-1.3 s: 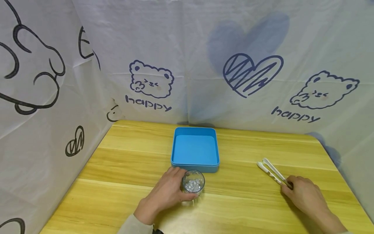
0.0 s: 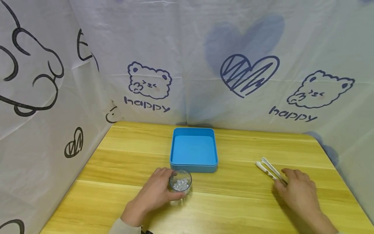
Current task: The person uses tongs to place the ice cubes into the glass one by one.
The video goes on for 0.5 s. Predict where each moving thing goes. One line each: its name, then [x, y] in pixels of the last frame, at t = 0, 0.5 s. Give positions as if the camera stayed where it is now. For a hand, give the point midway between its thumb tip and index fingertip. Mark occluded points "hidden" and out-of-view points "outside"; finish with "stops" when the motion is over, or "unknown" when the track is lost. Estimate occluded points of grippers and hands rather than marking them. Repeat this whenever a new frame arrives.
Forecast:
clear glass with ice cubes: [181, 184] [154, 172]
left hand: [180, 181] [156, 169]
right hand: [273, 173] [264, 177]

